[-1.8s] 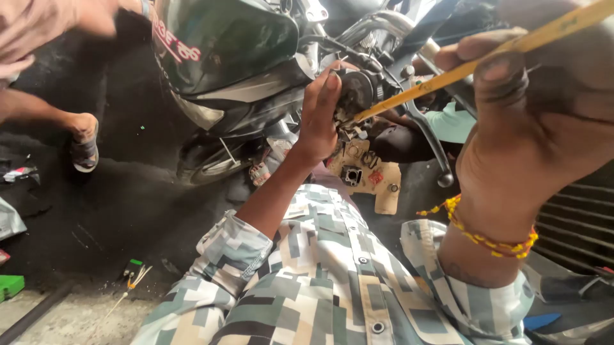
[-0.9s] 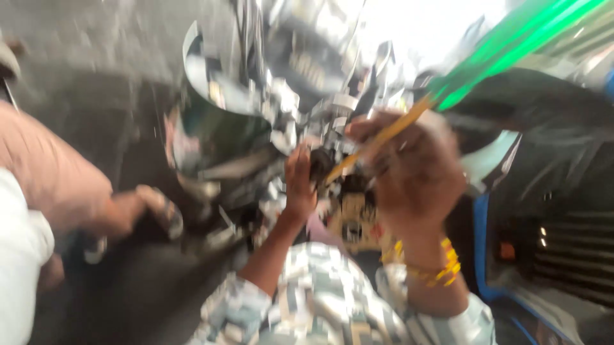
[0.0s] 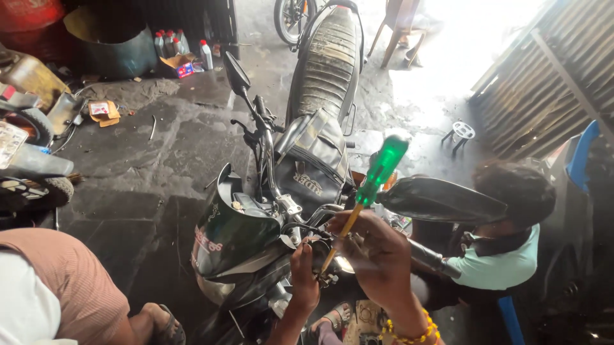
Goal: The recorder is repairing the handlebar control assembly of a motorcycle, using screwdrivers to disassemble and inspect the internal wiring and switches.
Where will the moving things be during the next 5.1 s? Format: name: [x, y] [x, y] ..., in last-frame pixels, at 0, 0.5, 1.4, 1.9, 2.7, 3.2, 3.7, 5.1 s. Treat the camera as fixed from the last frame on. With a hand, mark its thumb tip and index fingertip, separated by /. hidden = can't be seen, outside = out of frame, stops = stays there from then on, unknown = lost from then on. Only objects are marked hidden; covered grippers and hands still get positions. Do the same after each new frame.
green-handled screwdriver with yellow shaft: [363, 201] [373, 206] [367, 210] [367, 212] [370, 210] [368, 210] [365, 211] [387, 229]
left hand: [307, 249]/[316, 239] [318, 262]/[311, 248] [313, 264]/[307, 251] [304, 258]/[314, 248] [307, 259]/[313, 247] [299, 253]/[316, 252] [295, 251]/[314, 253] [294, 251]/[306, 241]
right hand: [337, 240]/[338, 220] [348, 236]/[347, 219] [347, 237]/[344, 220] [350, 236]/[343, 216] [352, 237]/[349, 216] [347, 240]/[348, 213] [338, 238]/[345, 220] [391, 225]/[393, 216]

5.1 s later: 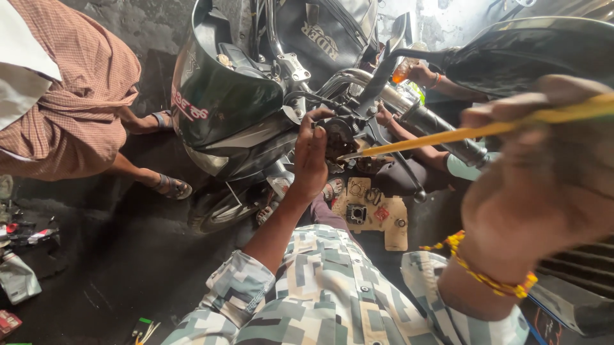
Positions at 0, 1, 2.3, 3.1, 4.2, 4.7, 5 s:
green-handled screwdriver with yellow shaft: [523, 123] [516, 104] [349, 164] [361, 178] [371, 174] [372, 178] [367, 183]
black handlebar switch housing: [338, 140] [345, 146] [318, 145] [330, 144] [335, 143] [330, 139] [327, 137]
left hand: [319, 127]/[332, 116] [346, 155]/[345, 120] [292, 123]/[317, 113] [299, 119]/[324, 122] [303, 119]/[325, 124] [300, 120]/[322, 121] [299, 122]/[318, 123]
right hand: [538, 116]/[547, 101] [530, 98]/[545, 86] [331, 173]/[332, 183] [338, 172]/[334, 176] [347, 171]/[341, 177] stops

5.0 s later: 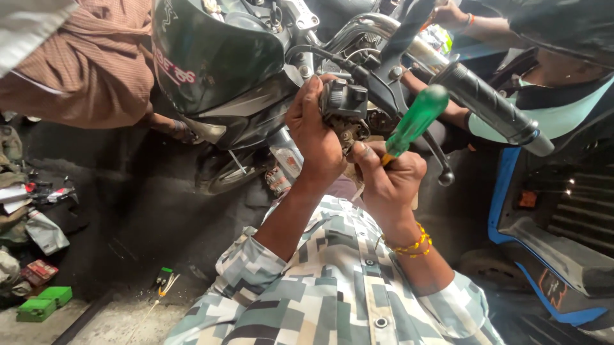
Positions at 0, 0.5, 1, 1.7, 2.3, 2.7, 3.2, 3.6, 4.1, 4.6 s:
green-handled screwdriver with yellow shaft: [389, 157] [396, 144] [389, 153] [415, 120] [407, 108] [402, 138] [401, 133] [395, 141] [390, 152] [394, 138]
black handlebar switch housing: [344, 103] [352, 107] [353, 107] [355, 109] [346, 103] [358, 106] [367, 99] [364, 104] [363, 115] [361, 109]
left hand: [311, 85]/[334, 86] [317, 81]/[344, 84] [313, 78]/[340, 82] [318, 82]/[342, 83] [305, 70]/[334, 81] [324, 64]/[350, 83] [333, 48]/[357, 65] [344, 45]/[364, 69] [357, 45]/[374, 70] [341, 51]/[361, 71]
right hand: [361, 144]/[356, 151] [370, 139]/[359, 154] [365, 142]/[358, 148] [394, 119]/[380, 148] [383, 103]/[378, 114] [384, 120]/[387, 113] [384, 118]/[385, 107] [374, 118]/[384, 104] [352, 140]/[366, 120] [367, 125]/[379, 113]

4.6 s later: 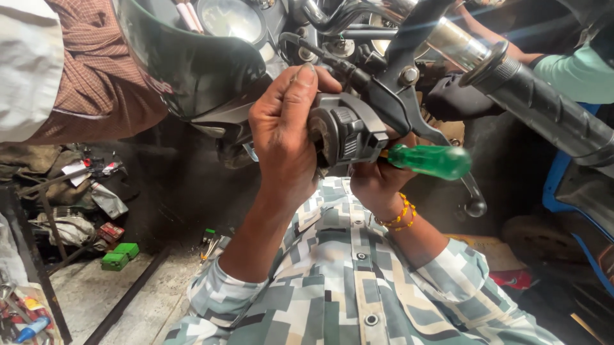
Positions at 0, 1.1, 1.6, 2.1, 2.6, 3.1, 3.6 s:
green-handled screwdriver with yellow shaft: [393, 155] [411, 143] [405, 137] [414, 139] [410, 142] [402, 148] [393, 147]
black handlebar switch housing: [345, 132] [358, 117] [353, 115] [357, 112] [348, 106] [350, 110] [346, 126]
left hand: [304, 75]/[335, 96] [36, 78]/[76, 59] outside outside [339, 138]/[334, 89] [309, 99]/[337, 120] [313, 120]/[339, 110]
right hand: [362, 137]/[375, 124] [381, 135]/[381, 148] [386, 131]/[382, 137] [390, 128]/[384, 144] [385, 126]/[378, 128] [367, 139]/[374, 127] [365, 149]/[377, 137]

